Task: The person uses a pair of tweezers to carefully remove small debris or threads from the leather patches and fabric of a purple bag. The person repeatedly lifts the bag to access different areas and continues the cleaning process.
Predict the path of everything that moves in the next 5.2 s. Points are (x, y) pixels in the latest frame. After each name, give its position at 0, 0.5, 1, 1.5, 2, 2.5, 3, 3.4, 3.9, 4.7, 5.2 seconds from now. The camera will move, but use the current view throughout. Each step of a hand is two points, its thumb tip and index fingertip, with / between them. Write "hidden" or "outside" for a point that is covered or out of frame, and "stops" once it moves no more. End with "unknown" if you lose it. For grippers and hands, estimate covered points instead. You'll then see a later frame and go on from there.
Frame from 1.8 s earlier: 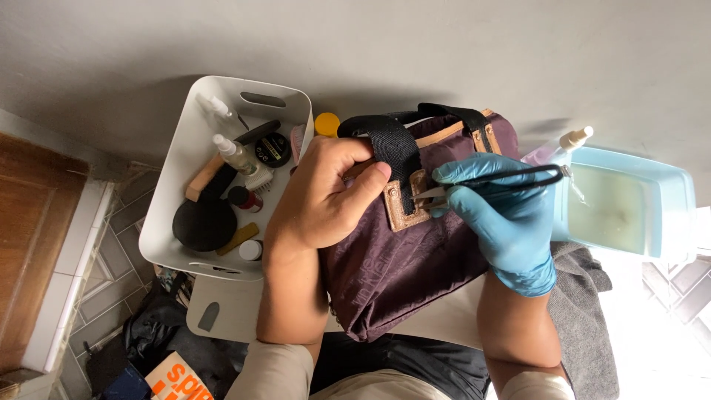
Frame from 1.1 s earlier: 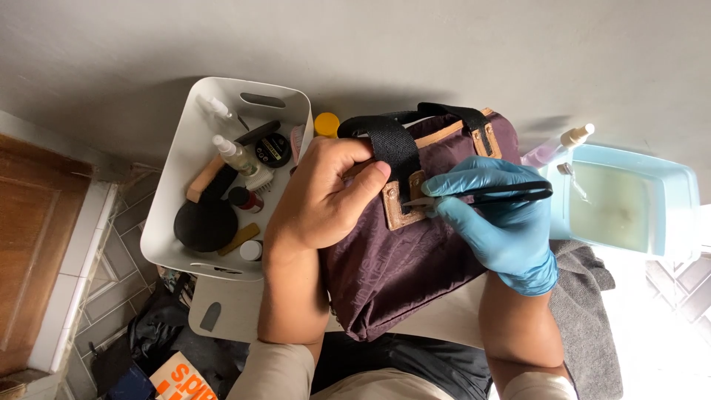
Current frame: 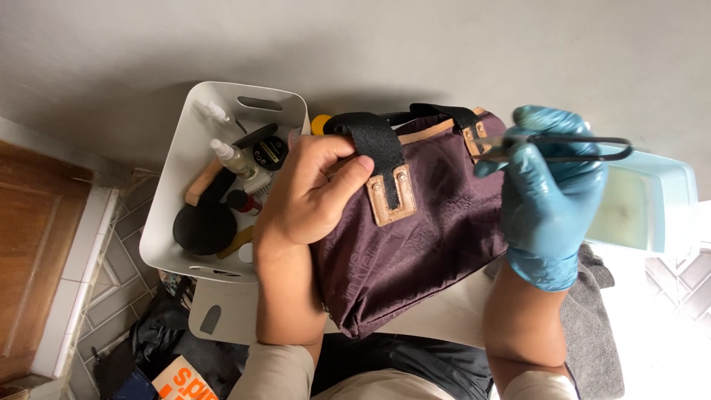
black-handled tweezer-style snips: (550, 149) (595, 151) (571, 158) (486, 188) (480, 186) (478, 183) (479, 185) (484, 181) (525, 187) (548, 179) (519, 200)
left hand: (375, 162)/(336, 193) (381, 168)/(335, 194) (405, 204)/(376, 195) (394, 191)/(363, 206) (385, 184)/(348, 206) (388, 196)/(355, 210) (398, 210)/(352, 219) (403, 221)/(353, 230) (399, 214)/(348, 223) (389, 190)/(351, 212) (390, 182)/(343, 205)
right hand: (518, 149)/(523, 130) (550, 152)/(569, 138) (527, 162)/(532, 149) (443, 190)/(444, 183) (440, 196)/(448, 168) (442, 196)/(447, 166) (445, 197)/(449, 170) (450, 196)/(452, 173) (487, 187)/(485, 170) (527, 205)/(546, 144) (506, 197)/(484, 179)

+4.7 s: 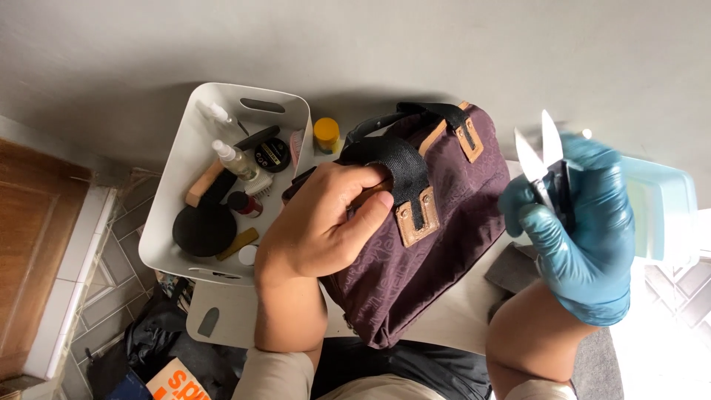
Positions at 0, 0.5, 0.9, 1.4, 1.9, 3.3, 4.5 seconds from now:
purple bag with black straps: (407, 224) (407, 225) (406, 227) (403, 230) (404, 232) (403, 235) (403, 239)
black-handled tweezer-style snips: (553, 187) (523, 207) (479, 220) (468, 231) (461, 237) (449, 232) (464, 224)
left hand: (393, 196)/(355, 217) (394, 188)/(346, 209) (405, 195)/(350, 217) (417, 209)/(363, 229) (421, 209)/(370, 231) (417, 208)/(366, 225) (412, 199)/(359, 220)
right hand: (531, 212)/(551, 152) (510, 204)/(488, 185) (473, 233)/(456, 193) (463, 242)/(450, 207) (456, 248)/(444, 215) (458, 243)/(437, 224) (458, 238)/(443, 214)

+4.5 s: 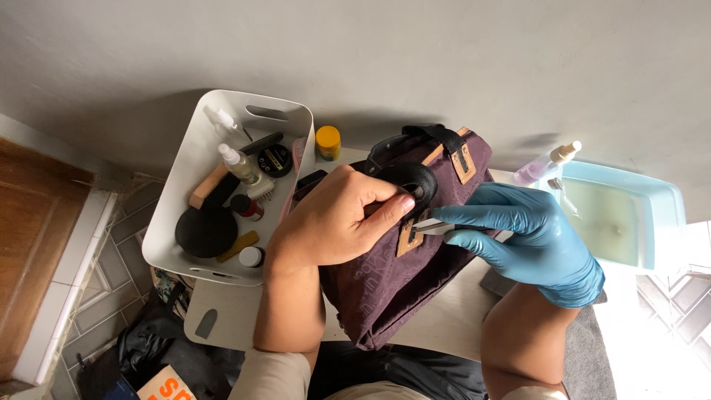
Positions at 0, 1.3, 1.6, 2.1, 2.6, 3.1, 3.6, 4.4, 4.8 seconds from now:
purple bag with black straps: (400, 238) (401, 237) (404, 235) (402, 231) (405, 230) (410, 228) (419, 221) (415, 221) (411, 239)
black-handled tweezer-style snips: (458, 226) (512, 208) (517, 197) (462, 187) (463, 189) (516, 176) (525, 180) (518, 184) (539, 203)
left hand: (409, 199)/(358, 218) (410, 214)/(361, 216) (395, 191)/(351, 204) (396, 183)/(382, 192) (405, 186)/(422, 161) (406, 187)/(369, 196) (394, 180)/(358, 189) (390, 181)/(358, 192) (396, 192)/(361, 201)
right hand: (452, 239)/(438, 215) (487, 212)/(492, 183) (506, 206)/(490, 170) (417, 215)/(439, 169) (426, 204)/(433, 164) (502, 183)/(503, 151) (507, 187)/(535, 165) (508, 186)/(539, 182) (542, 218)/(551, 197)

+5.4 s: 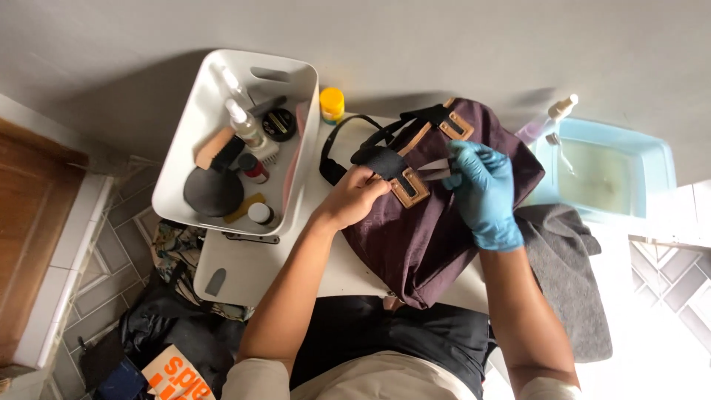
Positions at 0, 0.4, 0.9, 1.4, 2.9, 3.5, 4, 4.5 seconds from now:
purple bag with black straps: (435, 200) (442, 189) (428, 176) (424, 181) stops
black-handled tweezer-style snips: (444, 169) (443, 142) (473, 141) (475, 172) (444, 188) (445, 187) (440, 184) (438, 186)
left hand: (387, 191)/(363, 205) (413, 180)/(416, 202) (411, 187)/(401, 199) (406, 195)/(405, 191) (395, 200)/(402, 191) (387, 195)/(389, 180) (386, 200)/(390, 192) (386, 205)/(390, 201)
right hand: (457, 146)/(452, 151) (477, 125)/(450, 129) (459, 143)/(465, 129) (456, 171)/(458, 166) (423, 190)/(429, 181) (424, 187)/(423, 184) (418, 185)/(420, 180) (414, 187)/(418, 182)

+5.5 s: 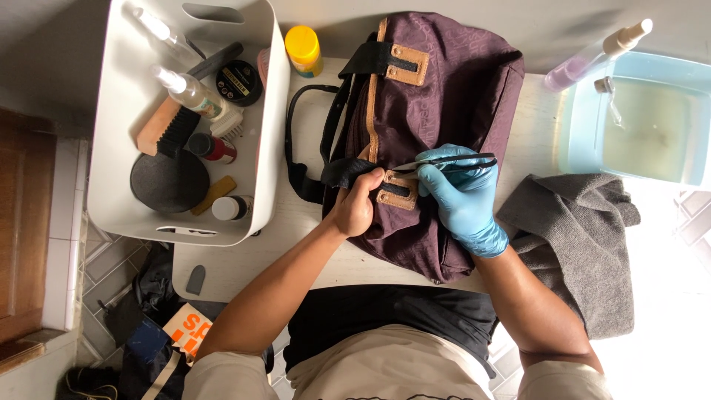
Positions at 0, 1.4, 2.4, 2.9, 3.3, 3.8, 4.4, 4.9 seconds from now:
purple bag with black straps: (424, 142) (424, 145) (422, 150) (421, 155) (420, 160) (422, 158) (422, 150) (422, 147)
black-handled tweezer-style snips: (444, 164) (451, 158) (465, 160) (480, 157) (476, 152) (475, 160) (462, 162) (457, 163)
left hand: (381, 179)/(387, 175) (391, 171)/(395, 175) (385, 175)/(386, 162) (400, 178)/(395, 200) (422, 193)/(409, 143) (415, 196)/(415, 170) (418, 206)/(422, 174) (416, 208)/(417, 188)
right hand: (414, 167)/(418, 160) (422, 158)/(424, 152) (437, 160)/(441, 148) (444, 152)/(434, 155) (441, 154)/(438, 153) (437, 163)/(432, 168) (422, 170)/(418, 167) (418, 171)/(416, 170)

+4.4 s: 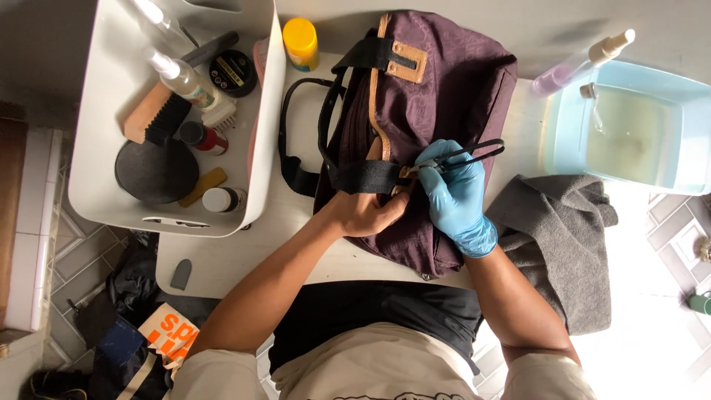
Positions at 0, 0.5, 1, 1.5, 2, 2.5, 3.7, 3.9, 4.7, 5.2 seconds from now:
left hand: (415, 199)/(419, 167) (412, 201)/(414, 181) (409, 198)/(410, 177) (409, 196)/(410, 174) (407, 191)/(410, 161) (414, 187)/(414, 185) (414, 187)/(414, 187) (422, 188)/(415, 188) (412, 190)/(403, 203) (420, 184)/(405, 202)

